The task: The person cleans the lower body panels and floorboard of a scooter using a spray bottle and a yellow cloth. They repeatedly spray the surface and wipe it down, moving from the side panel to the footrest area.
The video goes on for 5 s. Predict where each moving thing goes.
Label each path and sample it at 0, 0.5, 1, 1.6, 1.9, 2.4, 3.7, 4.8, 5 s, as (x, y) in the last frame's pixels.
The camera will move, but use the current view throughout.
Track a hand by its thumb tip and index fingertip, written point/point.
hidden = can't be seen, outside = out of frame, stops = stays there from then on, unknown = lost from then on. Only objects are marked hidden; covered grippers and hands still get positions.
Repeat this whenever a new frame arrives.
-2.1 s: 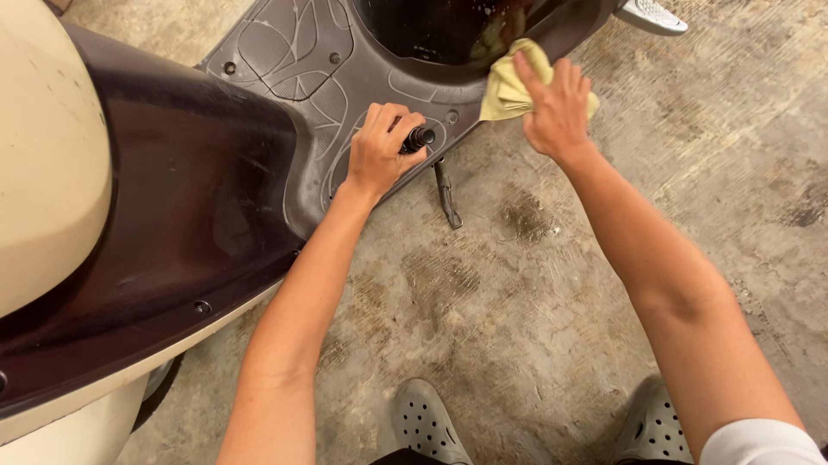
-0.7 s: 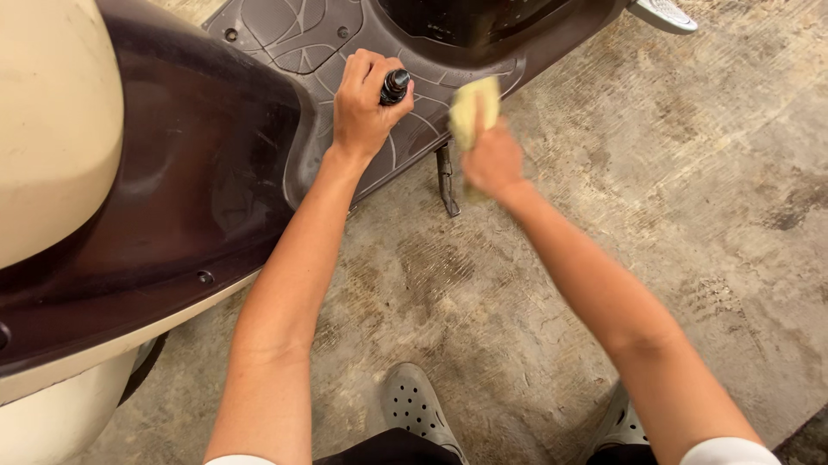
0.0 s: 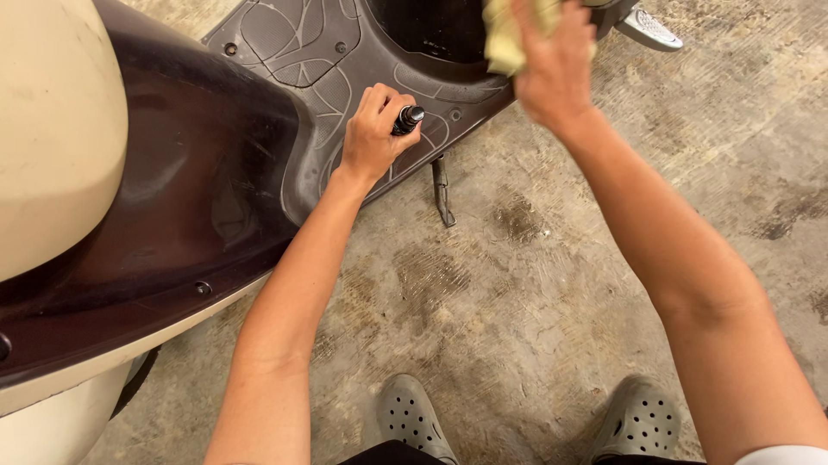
yellow cloth: (520, 31) (516, 13) (516, 44) outside outside outside (570, 13) outside (573, 16)
small black spray bottle: (402, 121) (411, 125) (435, 116) (452, 110) (449, 104) (441, 111) (442, 122) (431, 121) (428, 122)
left hand: (417, 120)/(411, 108) (421, 135)/(419, 113) (443, 133)/(451, 103) (455, 127)/(468, 93) (451, 129)/(465, 95) (451, 129)/(458, 101) (453, 132)/(458, 109) (446, 135)/(448, 111) (446, 135)/(447, 112)
right hand: (531, 50)/outside (551, 16)/outside (538, 66)/(511, 7) (517, 15)/outside outside (564, 17)/outside (563, 57)/outside outside (577, 38)/outside

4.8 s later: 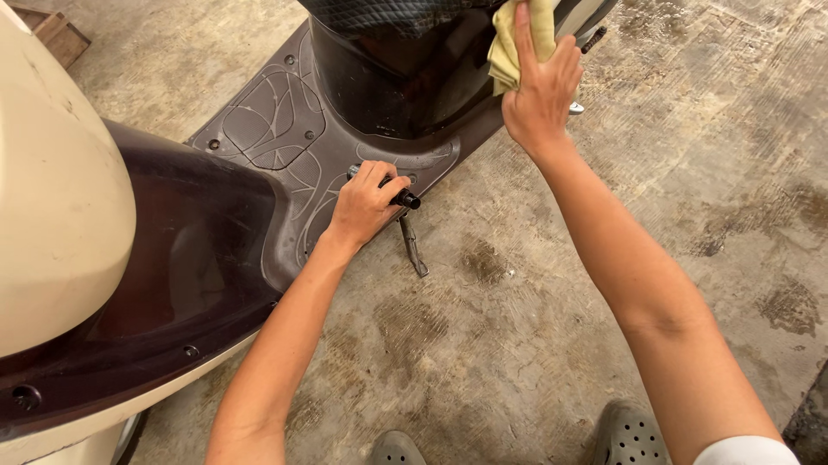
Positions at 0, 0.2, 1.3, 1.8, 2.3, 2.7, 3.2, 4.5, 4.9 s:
yellow cloth: (520, 44) (501, 98) (452, 146) (450, 147) (491, 117) (483, 144) (450, 163) (408, 203) (407, 203)
small black spray bottle: (392, 191) (390, 192) (388, 195) (388, 195) (389, 195) (389, 196) (386, 190) (346, 164) (340, 159)
left hand: (407, 202)/(405, 182) (406, 201)/(404, 183) (404, 204)/(400, 188) (402, 206)/(400, 189) (403, 205)/(399, 188) (404, 203)/(400, 187) (397, 198)/(396, 181) (363, 172)/(361, 134) (354, 161)/(349, 127)
right hand: (525, 70)/(524, 17) (508, 113)/(493, 65) (459, 148)/(433, 131) (470, 154)/(431, 136) (499, 145)/(489, 92) (483, 169)/(487, 123) (461, 182)/(456, 140) (418, 226)/(400, 187) (418, 225)/(397, 185)

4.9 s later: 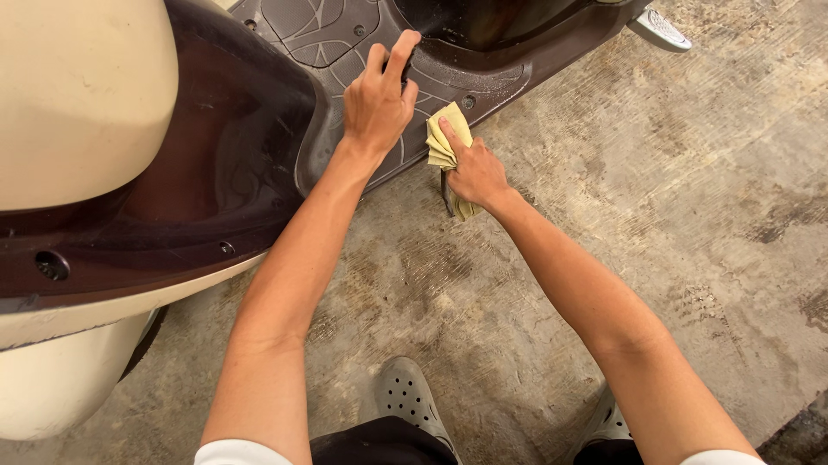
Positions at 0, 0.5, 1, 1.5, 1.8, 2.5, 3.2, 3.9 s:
yellow cloth: (449, 139) (468, 65) (470, 9) (481, 16) (473, 39) (457, 34) (446, 80) (410, 51)
small black spray bottle: (392, 72) (416, 76) (406, 102) (416, 84) (427, 43) (400, 116) (416, 161) (416, 166)
left hand: (405, 79)/(411, 33) (419, 98)/(418, 36) (414, 114)/(412, 65) (428, 93)/(437, 32) (439, 71)/(445, 1) (416, 120)/(418, 64) (425, 174)/(444, 135) (433, 178)/(438, 137)
right hand: (455, 167)/(442, 118) (469, 79)/(453, 41) (506, 33)/outside (496, 60)/outside (480, 84)/(461, 36) (471, 55)/outside (465, 96)/(454, 59) (434, 82)/(422, 31)

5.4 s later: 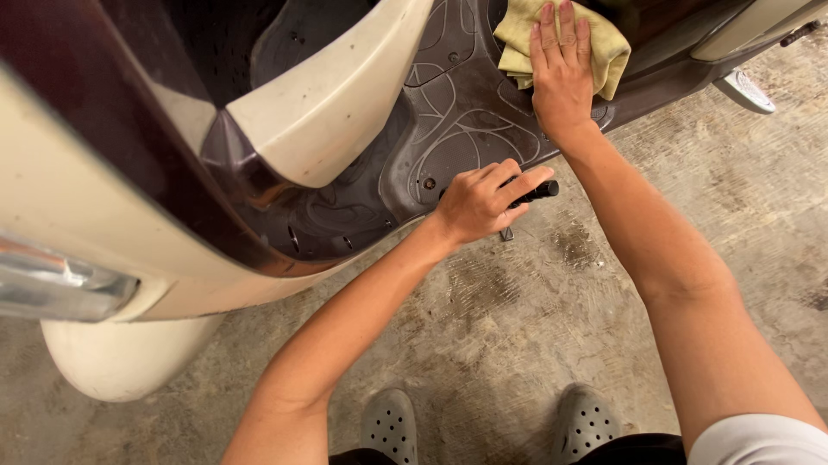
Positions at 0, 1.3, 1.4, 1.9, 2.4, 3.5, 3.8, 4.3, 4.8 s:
yellow cloth: (563, 46) (517, 133) (525, 116) (549, 95) (528, 104) (503, 130) (510, 130) stops
small black spray bottle: (517, 195) (480, 207) (476, 198) (474, 201) (471, 200) (465, 181) (472, 183) (471, 183) (472, 174)
left hand: (527, 203)/(548, 169) (493, 209)/(525, 186) (479, 209)/(512, 184) (474, 208)/(497, 168) (471, 211)/(488, 172) (469, 196)/(472, 156) (477, 199)/(480, 158) (473, 197)/(478, 157) (476, 188)/(479, 148)
right hand: (554, 61)/(541, 27) (515, 149)/(497, 114) (532, 137)/(520, 100) (562, 109)/(555, 84) (549, 130)/(537, 110) (495, 150)/(485, 128) (813, 395)/outside (536, 169)/(521, 194) (741, 391)/(665, 451)

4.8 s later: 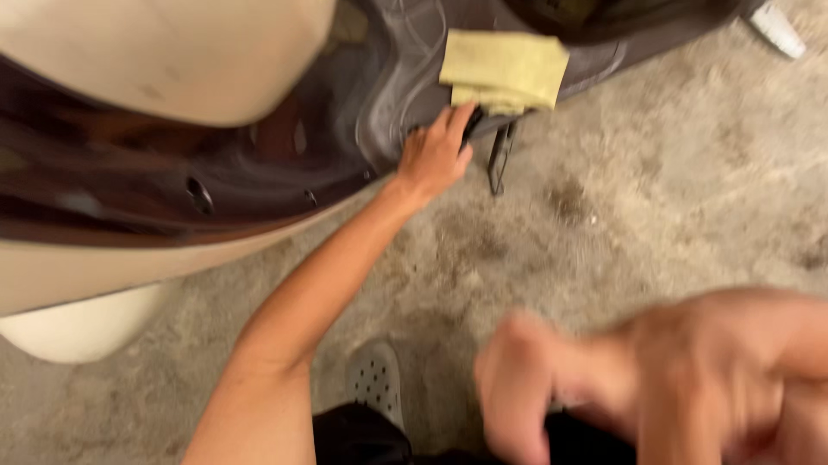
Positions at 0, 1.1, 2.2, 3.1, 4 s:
yellow cloth: (503, 71) (560, 93) (536, 99) (572, 88) (475, 97)
small black spray bottle: (461, 130) (443, 109) (445, 115) (441, 98) (481, 163)
left hand: (465, 146)/(469, 101) (446, 127)/(452, 71) (446, 141)/(452, 86) (445, 111)/(447, 62) (483, 172)/(493, 131)
right hand: (739, 383)/(641, 446) (567, 87)/(532, 60) (547, 81)/(516, 81) (586, 64)/(539, 54) (494, 152)/(475, 88)

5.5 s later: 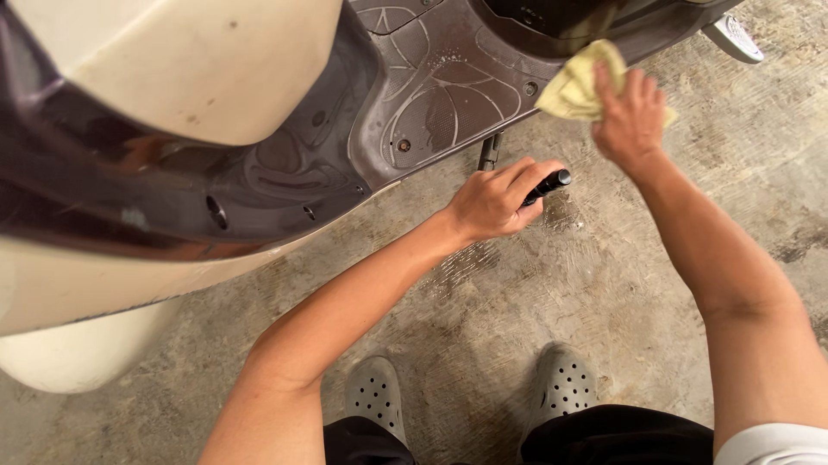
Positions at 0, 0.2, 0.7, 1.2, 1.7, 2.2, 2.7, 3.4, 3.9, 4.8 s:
yellow cloth: (589, 84) (686, 38) (443, 137) (474, 93) (468, 95) (403, 162) (404, 120) (471, 73) (424, 159) (538, 10)
small black spray bottle: (536, 190) (535, 190) (535, 178) (556, 178) (563, 185) (597, 208) (589, 219) (546, 268) (507, 282) (489, 259)
left hand: (537, 193)/(557, 165) (538, 192)/(557, 164) (542, 176)/(556, 147) (559, 175)/(578, 147) (580, 186)/(593, 165) (604, 228)/(620, 183) (607, 239)/(611, 201) (573, 279)/(578, 254) (535, 276)/(535, 268) (520, 264)/(517, 253)
right hand: (608, 109)/(604, 67) (666, 81)/(716, 30) (470, 176)/(450, 146) (475, 132)/(479, 85) (487, 121)/(467, 90) (429, 177)/(397, 151) (417, 145)/(403, 102) (470, 110)/(473, 59) (441, 182)/(416, 146) (548, 42)/outside

